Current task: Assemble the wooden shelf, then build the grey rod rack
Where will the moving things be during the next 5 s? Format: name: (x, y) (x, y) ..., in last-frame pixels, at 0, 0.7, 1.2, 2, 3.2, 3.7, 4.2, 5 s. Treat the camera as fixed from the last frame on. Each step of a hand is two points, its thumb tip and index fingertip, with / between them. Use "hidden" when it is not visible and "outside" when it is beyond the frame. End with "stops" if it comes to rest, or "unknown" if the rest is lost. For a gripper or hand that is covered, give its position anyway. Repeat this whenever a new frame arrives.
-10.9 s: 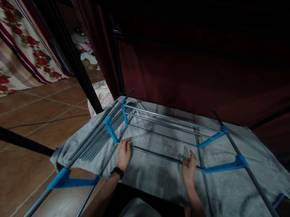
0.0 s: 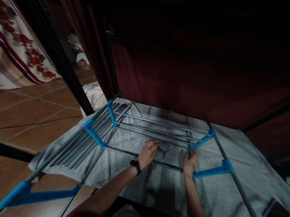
grey metal rod: (153, 136) (148, 133) (146, 133) (148, 131) (149, 135) stops
left hand: (154, 149)/(159, 145) (116, 124)/(117, 121) stops

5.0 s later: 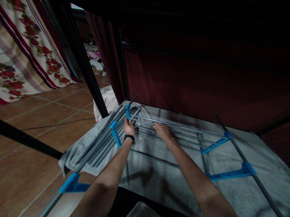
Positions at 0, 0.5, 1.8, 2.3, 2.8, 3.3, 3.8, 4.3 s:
grey rod rack frame with blue brackets: (162, 161) (162, 161) (157, 157) (159, 159) (160, 160) stops
right hand: (154, 127)/(153, 125) (154, 127)/(153, 125) (158, 128)/(158, 128) (160, 131)/(156, 125) (159, 123)/(155, 119) stops

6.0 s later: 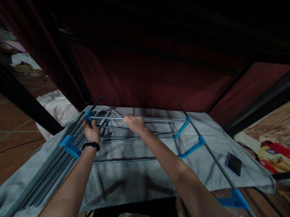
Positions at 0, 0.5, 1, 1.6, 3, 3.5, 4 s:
grey metal rod: (138, 130) (138, 130) (138, 130) (139, 129) (142, 125) (142, 125) (139, 125)
right hand: (123, 121)/(126, 120) (123, 121)/(126, 120) (123, 122)/(125, 119) (163, 149)/(161, 142) (179, 132)/(183, 127) (180, 129)/(179, 126) (179, 128)/(179, 125)

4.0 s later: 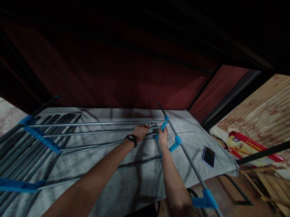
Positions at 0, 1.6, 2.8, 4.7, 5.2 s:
grey rod rack frame with blue brackets: (114, 169) (117, 167) (114, 168) (109, 174) (109, 174)
left hand: (148, 131)/(150, 127) (159, 128)/(160, 126) (162, 129)/(162, 127) unknown
right hand: (160, 129)/(160, 126) (160, 129)/(160, 126) (161, 129)/(161, 125) (132, 186)/(126, 180) (128, 191)/(121, 188)

